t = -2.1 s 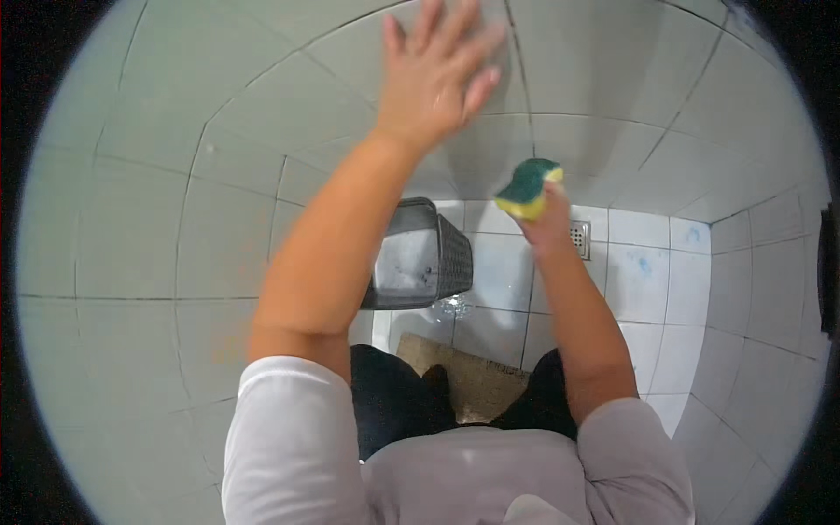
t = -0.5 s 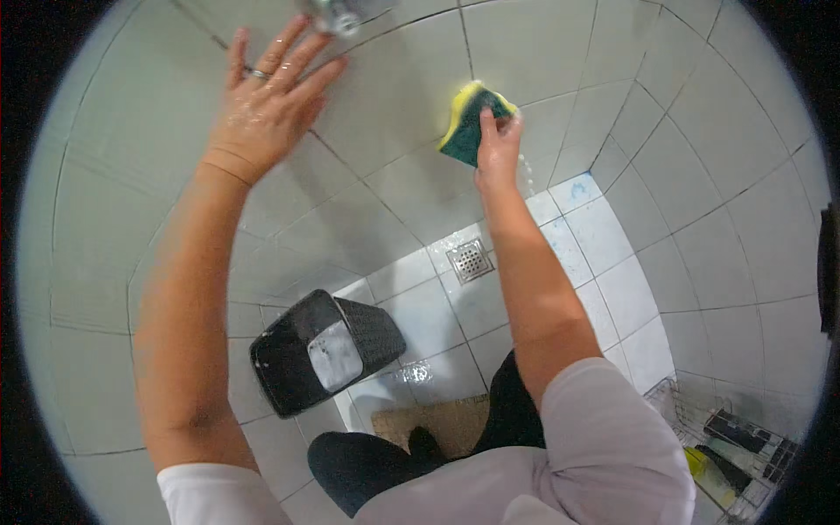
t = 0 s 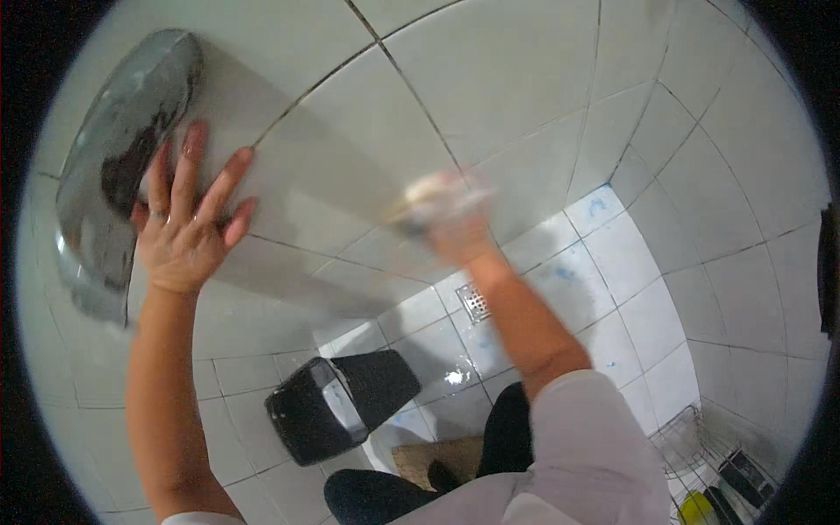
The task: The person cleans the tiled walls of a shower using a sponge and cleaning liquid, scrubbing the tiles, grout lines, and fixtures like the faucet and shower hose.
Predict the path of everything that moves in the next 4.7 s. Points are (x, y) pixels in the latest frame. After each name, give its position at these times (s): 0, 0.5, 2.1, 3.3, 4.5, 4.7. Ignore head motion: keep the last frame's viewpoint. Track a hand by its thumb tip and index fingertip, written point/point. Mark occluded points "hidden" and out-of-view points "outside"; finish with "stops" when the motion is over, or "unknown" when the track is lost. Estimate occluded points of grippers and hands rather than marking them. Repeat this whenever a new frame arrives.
yellow and green sponge: (423, 206) (565, 135) (531, 234) (502, 259) (644, 54) (400, 59)
left hand: (262, 181)/(260, 134) (248, 193)/(240, 147) (240, 199)/(230, 147) (219, 191)/(211, 148) (267, 177)/(274, 130) (278, 183)/(274, 129)
right hand: (452, 201)/(461, 176) (535, 155)/(557, 142) (545, 224)/(541, 219) (503, 272)/(502, 253) (602, 55)/(620, 50) (500, 35)/(518, 6)

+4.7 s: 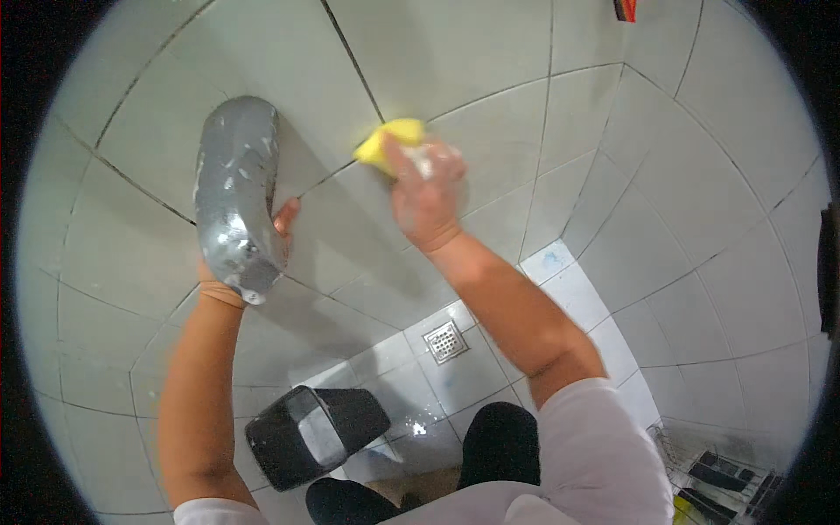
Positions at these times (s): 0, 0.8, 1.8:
yellow and green sponge: (390, 144) outside outside
left hand: (282, 234)/(282, 187) (297, 229)/(290, 219) (298, 231)/(300, 211)
right hand: (467, 129)/(483, 105) outside unknown

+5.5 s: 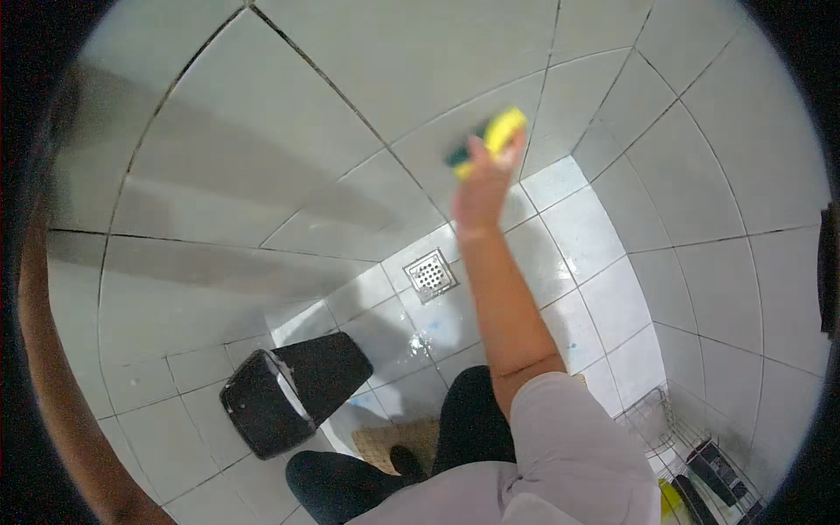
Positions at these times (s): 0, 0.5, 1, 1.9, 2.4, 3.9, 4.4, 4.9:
yellow and green sponge: (487, 142) (406, 168) (208, 97) (287, 346) (331, 327) (357, 334) (350, 325) (349, 315)
bottle of yellow cleaning liquid: (671, 501) (671, 501) (671, 501) (671, 501) (671, 501) outside (337, 353) (346, 354)
right hand: (476, 142)/(518, 123) (426, 158)/(435, 152) (262, 93)/(264, 65) (298, 352)/(298, 328) (592, 309)/(602, 286) (642, 511)/(670, 502) (371, 344)/(333, 320) (370, 339)/(335, 318)

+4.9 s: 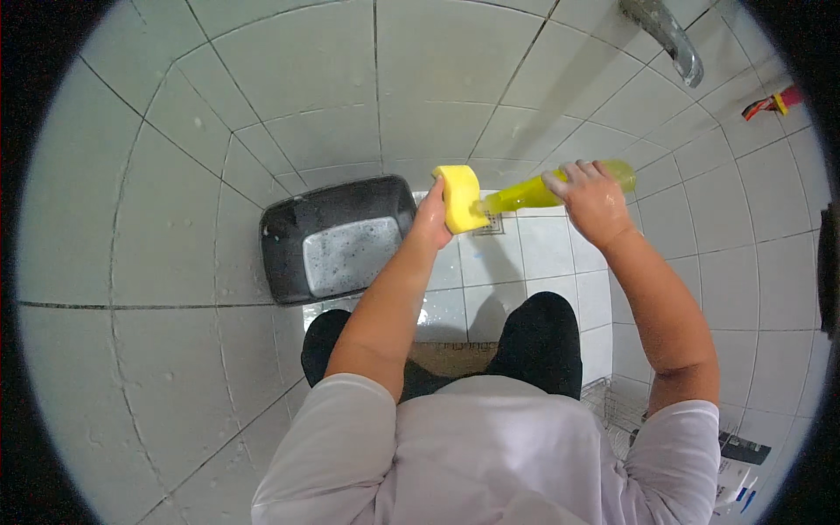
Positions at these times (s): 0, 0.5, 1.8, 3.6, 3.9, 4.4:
yellow and green sponge: (461, 198) (461, 198) (462, 226) (452, 202) (464, 205) (473, 202)
bottle of yellow cleaning liquid: (554, 188) (555, 189) (526, 212) (547, 160) (547, 164) (554, 178)
left hand: (438, 172)/(460, 174) (442, 171)/(464, 175) (475, 202)/(466, 181) (438, 165)/(463, 171) (465, 179)/(458, 175) (450, 173)/(456, 174)
right hand: (571, 186)/(552, 169) (570, 183)/(554, 169) (544, 220)/(536, 198) (565, 169)/(545, 148) (574, 173)/(557, 146) (560, 178)/(543, 163)

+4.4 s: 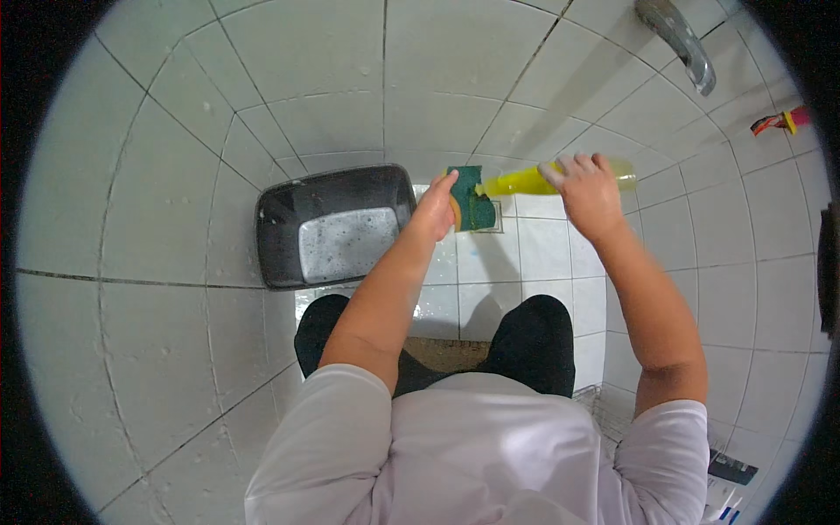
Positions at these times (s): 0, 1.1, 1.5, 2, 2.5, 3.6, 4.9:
yellow and green sponge: (472, 198) (440, 198) (437, 197) (450, 209) (538, 180) (505, 239) hidden
bottle of yellow cleaning liquid: (556, 179) (601, 491) (638, 468) (643, 449) (643, 449) (643, 449) hidden
left hand: (452, 167)/(458, 169) (453, 185)/(449, 182) (449, 183)/(444, 180) (457, 192)/(443, 182) (537, 208)/(536, 169) (362, 214)/(362, 220) unknown
right hand: (563, 179)/(546, 163) (577, 491)/(588, 497) (625, 470)/(624, 487) (611, 456)/(615, 465) (546, 182)/(529, 175) (527, 230)/(518, 226) unknown

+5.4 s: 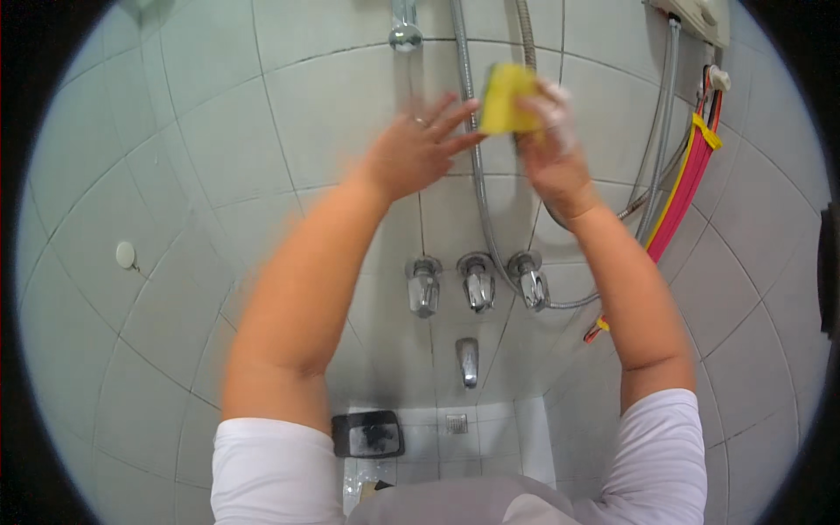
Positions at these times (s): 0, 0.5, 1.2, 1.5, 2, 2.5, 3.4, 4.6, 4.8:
yellow and green sponge: (509, 100) outside outside outside outside outside (569, 41) (659, 116) (535, 139)
left hand: (445, 153)/(466, 127) (448, 170)/(447, 141) (457, 167)/(471, 128) (458, 187)/(473, 145) (455, 179)/(461, 140) (453, 191)/(463, 165) (434, 190)/(453, 159) (454, 186)/(469, 155) (441, 187)/(455, 155)
right hand: (526, 127)/(518, 99) (512, 4)/outside outside outside (612, 13)/(615, 3) (601, 22)/(603, 2) (566, 64)/(586, 52) (640, 134)/(655, 112) (579, 138)/(583, 116)

